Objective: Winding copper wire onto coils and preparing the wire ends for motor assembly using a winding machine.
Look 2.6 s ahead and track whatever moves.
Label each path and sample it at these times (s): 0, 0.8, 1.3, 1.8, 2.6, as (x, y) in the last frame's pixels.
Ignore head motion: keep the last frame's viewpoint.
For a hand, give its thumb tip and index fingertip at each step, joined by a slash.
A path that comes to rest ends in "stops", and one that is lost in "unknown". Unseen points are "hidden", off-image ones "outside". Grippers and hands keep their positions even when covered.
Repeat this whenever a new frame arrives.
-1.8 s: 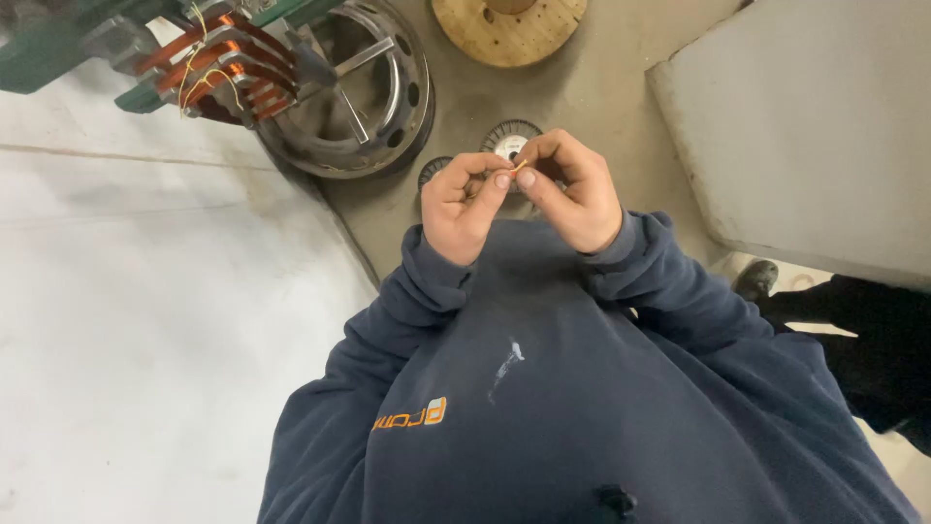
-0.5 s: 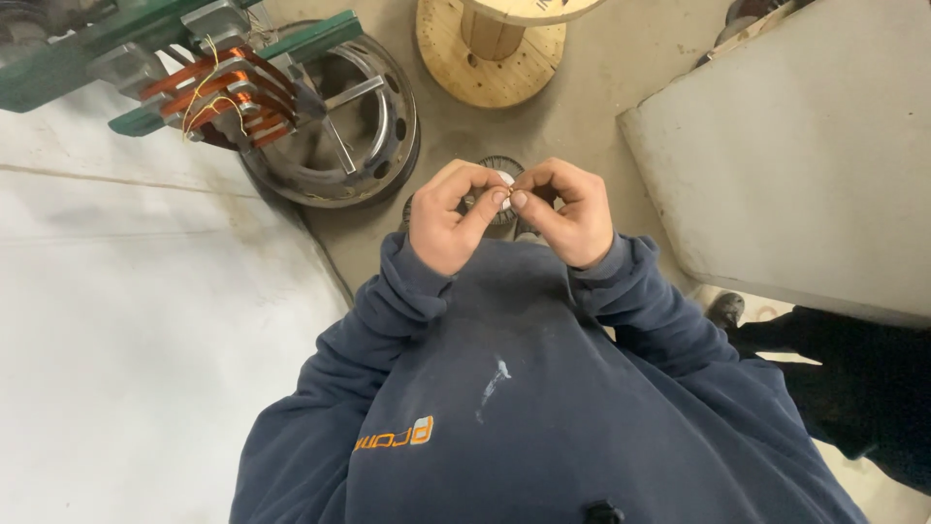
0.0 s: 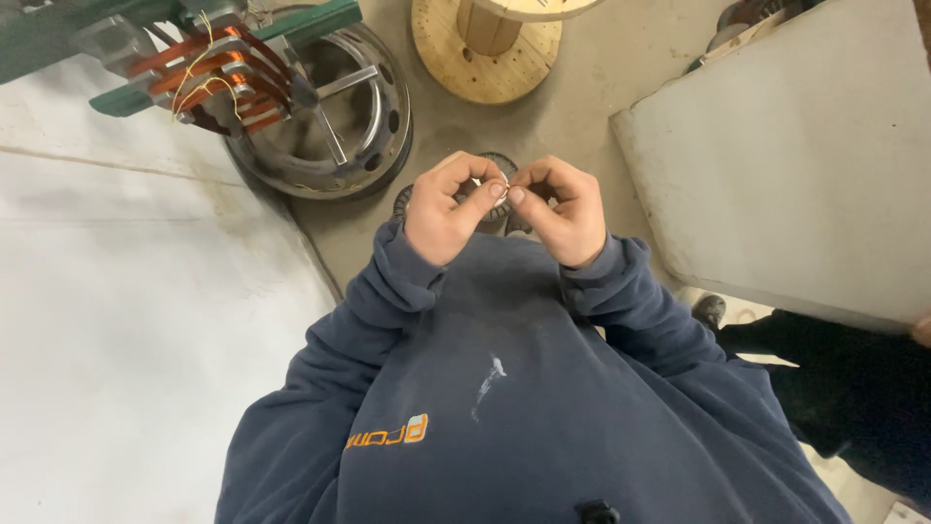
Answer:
short yellow tie wire: (502, 192) (500, 182) (494, 187) (423, 191) (458, 210)
short yellow tie wire: (508, 188) (508, 181) (516, 169) (550, 143) (558, 127)
left hand: (498, 187)/(498, 181) (503, 194)/(502, 173) (481, 189)/(483, 186) (383, 196)/(384, 191) (453, 194)/(456, 201)
right hand: (513, 193)/(517, 192) (517, 185)/(515, 184) (530, 164)/(525, 166) (600, 130)/(592, 132) (586, 115)/(582, 118)

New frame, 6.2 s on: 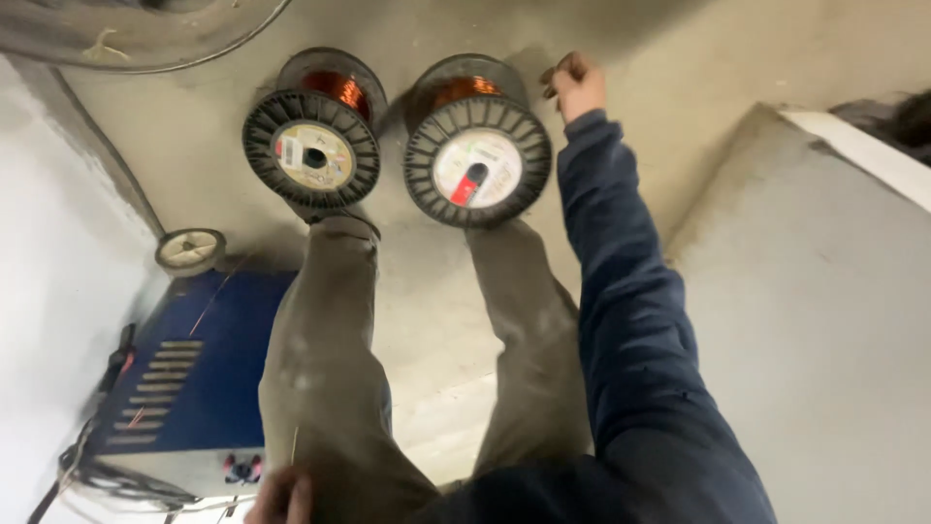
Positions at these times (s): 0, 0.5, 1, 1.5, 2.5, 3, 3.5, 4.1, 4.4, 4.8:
short yellow tie wire: (295, 448) (273, 463) hidden hidden hidden outside hidden hidden hidden hidden
short yellow tie wire: hidden (714, 214) outside hidden hidden hidden hidden hidden hidden hidden
left hand: (300, 478)/(300, 472) (292, 445)/(296, 436) (233, 449)/(240, 434) (187, 504)/(216, 454) unknown
right hand: (556, 72)/(552, 78) (751, 165)/(760, 135) outside (503, 463)/(536, 347) unknown

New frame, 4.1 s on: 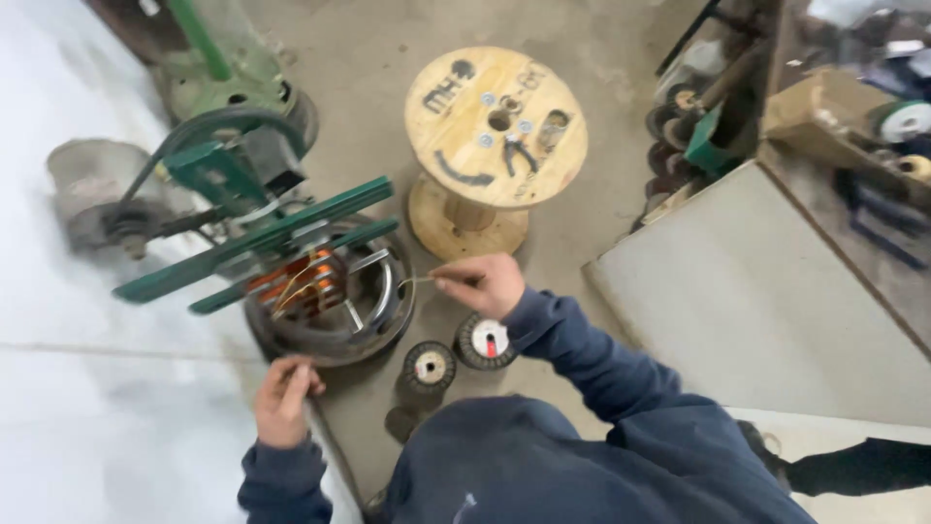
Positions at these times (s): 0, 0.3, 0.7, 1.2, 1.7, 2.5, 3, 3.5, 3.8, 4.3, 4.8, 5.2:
short yellow tie wire: (407, 282) (348, 265) (331, 268) (337, 269) hidden hidden hidden hidden hidden (341, 276) (337, 269) (331, 270)
left hand: (302, 371)/(308, 363) (286, 281)/(288, 274) (300, 270)/(308, 257) (305, 272)/(323, 254) (312, 259)/(323, 251) (320, 265)/(318, 253) (325, 258)/(331, 251) (301, 264)/(304, 257) (288, 248)/(290, 247) (324, 269)/(334, 270) (328, 266)/(347, 259) (327, 260)/(336, 250)
right hand: (445, 285)/(439, 274) (399, 247)/(400, 232) (350, 269)/(349, 262) (345, 276)/(347, 266) (352, 277)/(356, 260) (337, 266)/(352, 260) (346, 275)/(351, 263) (337, 281)/(344, 271) (345, 287)/(345, 275) (348, 291)/(352, 279) (335, 280)/(344, 273) (335, 278)/(338, 265)

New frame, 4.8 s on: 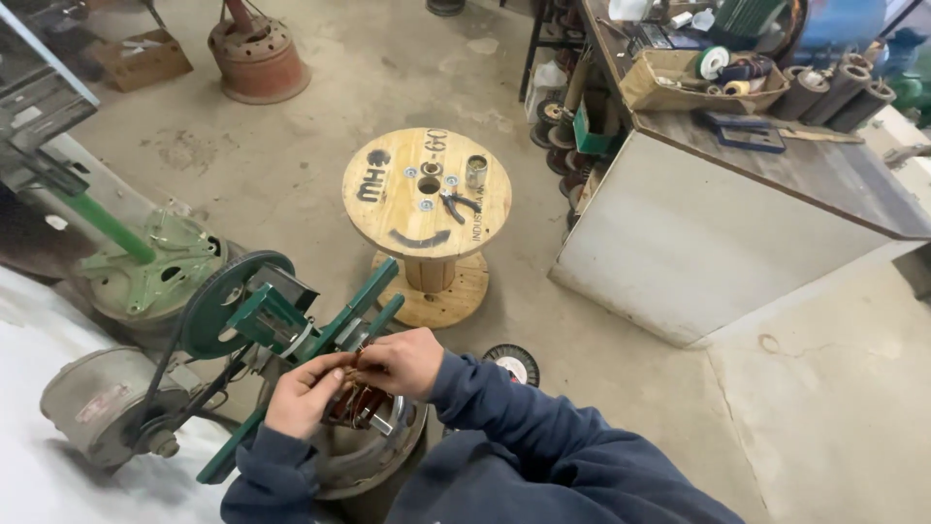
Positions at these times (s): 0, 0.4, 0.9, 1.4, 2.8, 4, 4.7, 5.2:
left hand: (337, 372)/(350, 358) (338, 366)/(342, 354) (327, 365)/(327, 357) (338, 364)/(339, 358) (347, 384)/(351, 376) (342, 373)/(349, 362) (347, 385)/(354, 376) (352, 372)/(351, 366)
right hand: (359, 378)/(363, 368) (358, 376)/(355, 363) (351, 370)/(351, 364) (352, 364)/(357, 355) (363, 385)/(361, 372) (358, 375)/(351, 360) (363, 395)/(372, 385) (366, 389)/(372, 377)

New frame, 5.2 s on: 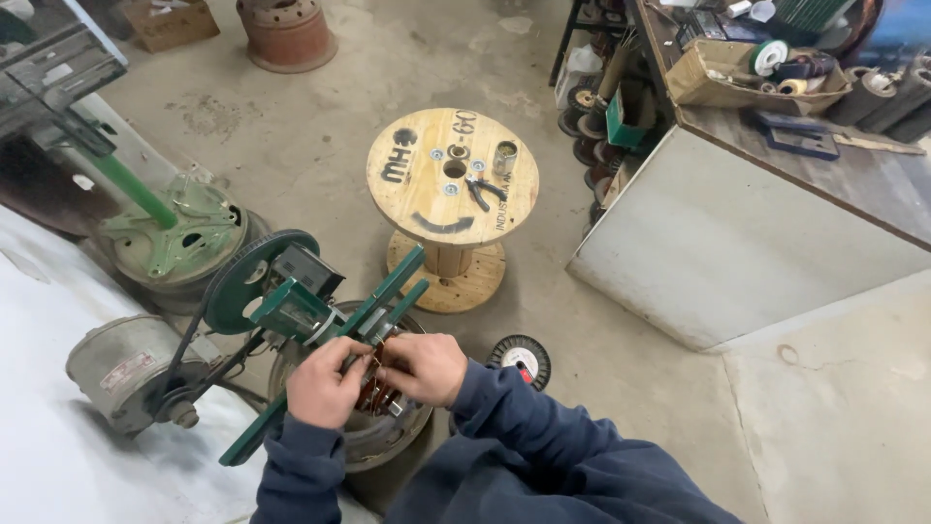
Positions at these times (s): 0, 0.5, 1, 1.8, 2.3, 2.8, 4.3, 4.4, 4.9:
short yellow tie wire: (372, 361) (372, 356) (367, 361) (360, 368) (345, 372) (349, 370) (386, 359) (385, 360) (379, 367)
left hand: (368, 357)/(367, 351) (352, 344)/(349, 342) (366, 354)/(365, 354) (345, 352)/(345, 349) (320, 367)/(322, 369) (328, 352)/(324, 354) (376, 365)/(376, 354) (375, 367)/(377, 356) (365, 372)/(371, 362)
right hand: (382, 375)/(388, 363) (390, 387)/(386, 370) (381, 389)/(381, 380) (378, 391)/(379, 385) (374, 390)/(376, 385) (372, 390)/(369, 381) (391, 368)/(393, 354) (389, 370)/(390, 354) (388, 370)/(373, 342)

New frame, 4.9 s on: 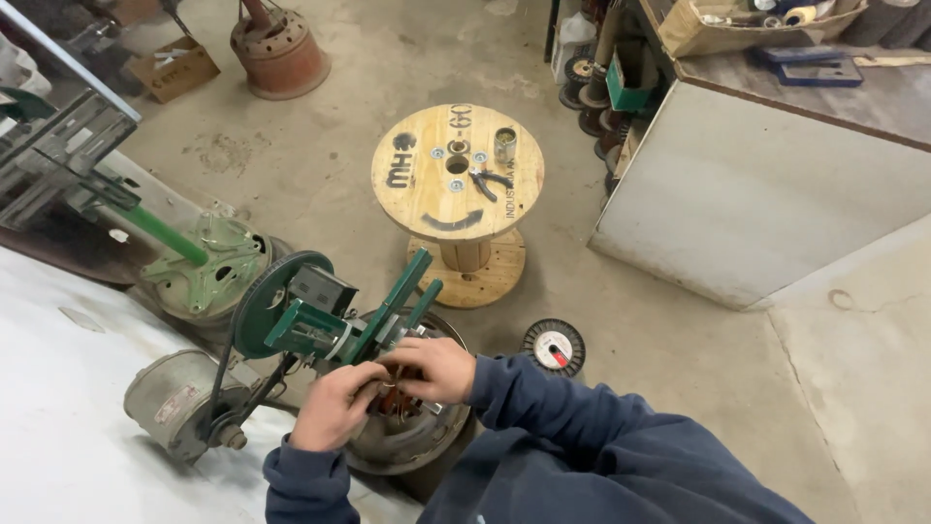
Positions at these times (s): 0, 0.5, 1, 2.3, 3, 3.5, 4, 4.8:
left hand: (378, 386)/(383, 376) (380, 381)/(380, 371) (384, 380)/(380, 371) (390, 378)/(393, 371) (396, 412)/(397, 402) (340, 464)/(336, 455) (512, 417)/(504, 407) (531, 339)/(529, 344)
right hand: (399, 384)/(382, 357) (398, 383)/(395, 372) (398, 387)/(396, 372) (385, 345)/(386, 333) (378, 345)/(383, 338) (415, 344)/(412, 337) (512, 295)/(509, 290) (457, 262)/(457, 255)

